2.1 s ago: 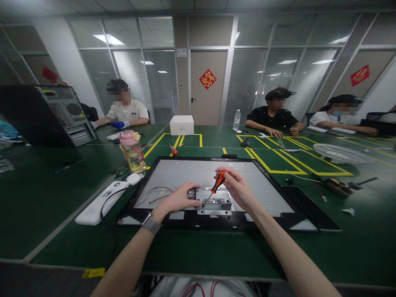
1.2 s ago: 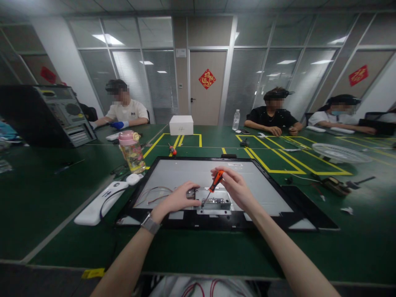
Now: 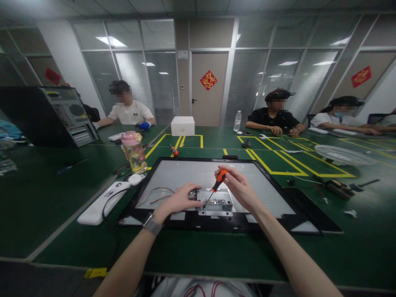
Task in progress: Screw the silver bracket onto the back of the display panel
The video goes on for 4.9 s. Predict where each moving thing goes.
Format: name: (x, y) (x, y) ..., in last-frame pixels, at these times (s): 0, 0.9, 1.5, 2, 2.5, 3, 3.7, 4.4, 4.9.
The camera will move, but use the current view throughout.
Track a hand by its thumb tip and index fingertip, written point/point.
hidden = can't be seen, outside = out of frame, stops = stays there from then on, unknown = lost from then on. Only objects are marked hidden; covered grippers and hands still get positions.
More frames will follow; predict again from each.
right hand: (227, 174)/(220, 167) (224, 175)/(219, 165) (222, 176)/(219, 170) (226, 175)/(221, 170) (225, 177)/(221, 176) (230, 174)/(225, 169) (231, 178)/(226, 176) (229, 177)/(222, 171) (227, 180)/(222, 174)

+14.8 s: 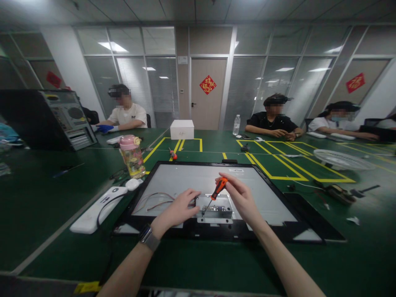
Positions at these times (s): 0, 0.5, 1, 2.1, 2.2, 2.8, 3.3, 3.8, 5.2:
left hand: (198, 207)/(203, 195) (199, 208)/(203, 194) (197, 200)/(203, 195) (189, 198)/(195, 192) (189, 200)/(197, 195) (189, 202)/(196, 201) (177, 187)/(180, 182) (188, 200)/(194, 196) (164, 179)/(165, 174)

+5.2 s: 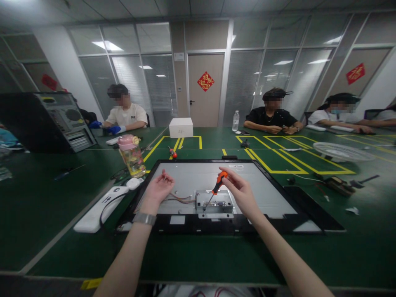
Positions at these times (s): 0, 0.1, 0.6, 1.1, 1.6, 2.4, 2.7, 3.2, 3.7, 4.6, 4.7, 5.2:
left hand: (165, 177)/(166, 172) (165, 177)/(165, 173) (189, 196)/(195, 194) (190, 195)/(195, 194) (190, 195)/(195, 194) (189, 179)/(192, 177) (173, 176)/(172, 171) (166, 180)/(164, 175) (174, 177)/(175, 175) (193, 193)/(200, 192) stops

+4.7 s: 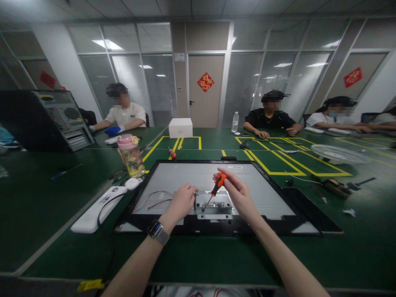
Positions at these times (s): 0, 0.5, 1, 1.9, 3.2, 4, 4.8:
orange and black screwdriver: (214, 191) (215, 193) (214, 193) (213, 191) (229, 187) (243, 182) (239, 185)
left hand: (192, 194)/(199, 193) (192, 194)/(199, 193) (192, 194)/(198, 193) (192, 194)/(198, 193) (191, 194)/(198, 192) (221, 207)/(228, 212) (224, 209)/(227, 214)
right hand: (224, 180)/(218, 170) (222, 182)/(219, 175) (224, 181)/(218, 173) (219, 184)/(216, 171) (228, 178)/(228, 169) (248, 166)/(251, 161) (241, 174)/(245, 177)

